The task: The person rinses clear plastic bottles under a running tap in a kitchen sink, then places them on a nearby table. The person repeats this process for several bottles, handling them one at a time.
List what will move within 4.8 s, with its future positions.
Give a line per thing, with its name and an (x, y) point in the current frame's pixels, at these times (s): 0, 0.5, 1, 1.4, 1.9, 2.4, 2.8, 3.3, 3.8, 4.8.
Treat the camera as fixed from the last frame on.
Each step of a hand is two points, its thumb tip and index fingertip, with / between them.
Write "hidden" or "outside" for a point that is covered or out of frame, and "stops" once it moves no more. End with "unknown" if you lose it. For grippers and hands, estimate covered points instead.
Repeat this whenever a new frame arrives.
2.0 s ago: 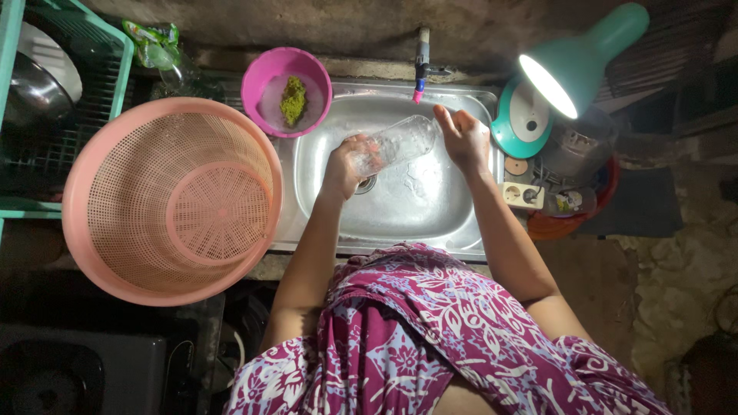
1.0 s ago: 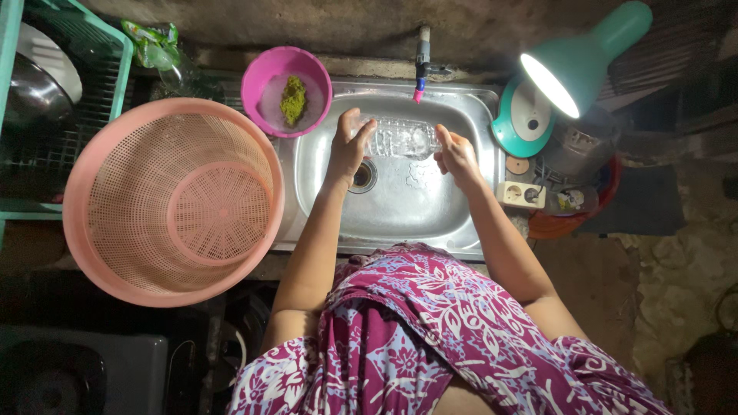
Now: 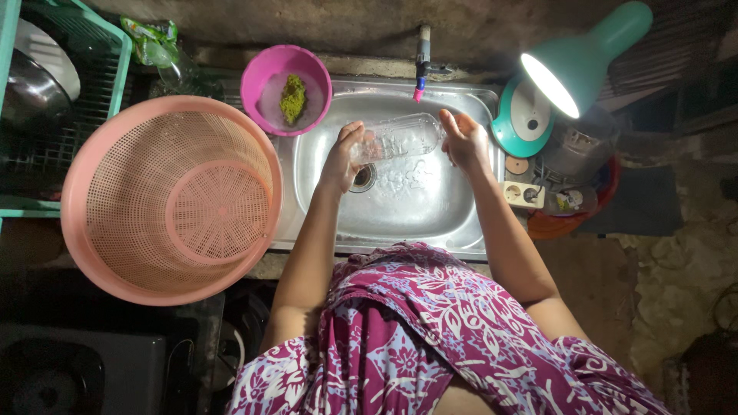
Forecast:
clear plastic bottle: (398, 138) (401, 139) (401, 138) (392, 135) (396, 139) (400, 138) (363, 143) (323, 160) (331, 133) (354, 138)
yellow-green scouring sponge: (293, 98) (293, 98) (293, 98) (293, 98) (293, 98) (293, 98) (293, 98) (299, 106) (315, 81) (363, 114)
left hand: (356, 127)/(362, 124) (351, 129)/(370, 139) (347, 125)/(369, 128) (369, 127)/(372, 116) (407, 146)/(384, 110) (418, 157)/(395, 111) (385, 156)/(352, 125) (342, 166)/(310, 148) (351, 135)/(318, 117) (377, 147)/(351, 122)
right hand: (443, 112)/(443, 129) (433, 121)/(441, 114) (428, 122)/(440, 123) (442, 135)/(435, 143) (423, 149)/(408, 148) (411, 144)/(403, 144) (390, 114)/(386, 110) (303, 121)/(292, 108) (325, 76)/(323, 65) (373, 140)/(360, 135)

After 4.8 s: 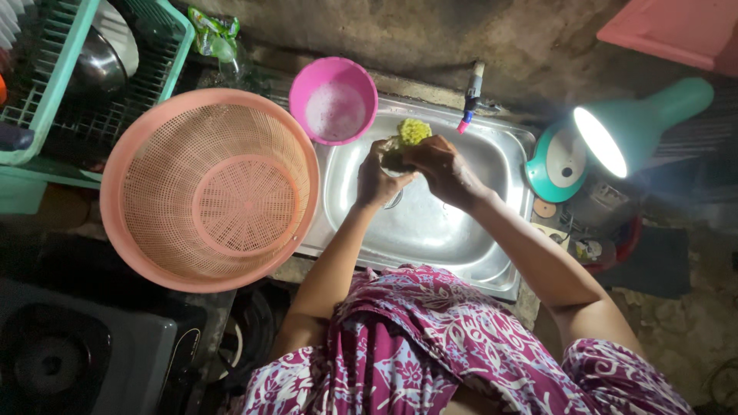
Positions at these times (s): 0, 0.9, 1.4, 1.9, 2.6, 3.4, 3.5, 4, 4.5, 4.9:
clear plastic bottle: (395, 160) (385, 163) (425, 166) (448, 153) (448, 149) (447, 153) (442, 155) (439, 149) (439, 151) (442, 166)
yellow-green scouring sponge: (408, 139) (363, 108) (335, 116) stops
black tap handle: (488, 106) (488, 106) (485, 109) (486, 113) (483, 119) (477, 129) stops
left hand: (416, 173)/(395, 145) (400, 183)/(374, 151) (437, 180)/(415, 148) (460, 169)/(442, 138) (460, 161)/(441, 134) (459, 161)/(435, 137) (453, 165)/(432, 139) (444, 162)/(428, 134) (436, 154)/(436, 143) (425, 142)/(431, 168)
right hand: (417, 167)/(406, 161) (376, 105)/(373, 90) (470, 118)/(473, 97) (489, 121)/(486, 120) (484, 125)/(482, 124) (463, 156)/(465, 150) (457, 154)/(461, 148) (437, 144)/(444, 134) (441, 146)/(446, 138) (440, 156)/(460, 137)

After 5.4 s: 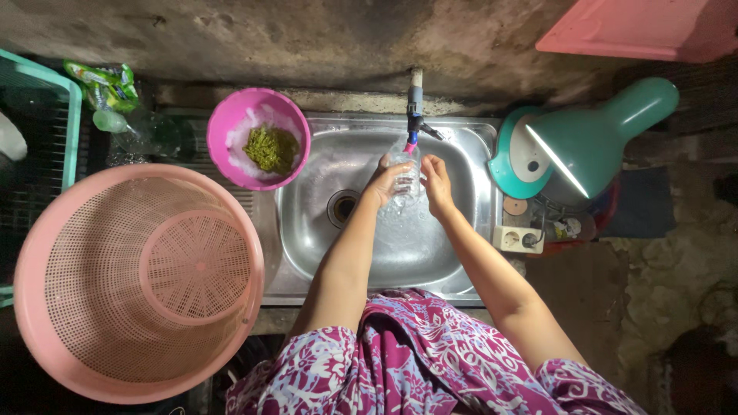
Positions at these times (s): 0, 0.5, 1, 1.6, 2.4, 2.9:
clear plastic bottle: (404, 176) (391, 167) (395, 170) (418, 157) (377, 179) (395, 172)
left hand: (409, 166)/(405, 158) (403, 190)/(375, 148) (407, 190)/(379, 153) (406, 153)/(406, 143) (387, 170)/(382, 175) (406, 194)/(388, 162)
right hand: (425, 161)/(425, 158) (409, 139)/(389, 149) (407, 142)/(399, 145) (429, 144)/(427, 140) (431, 147)/(438, 134) (396, 167)/(399, 146)

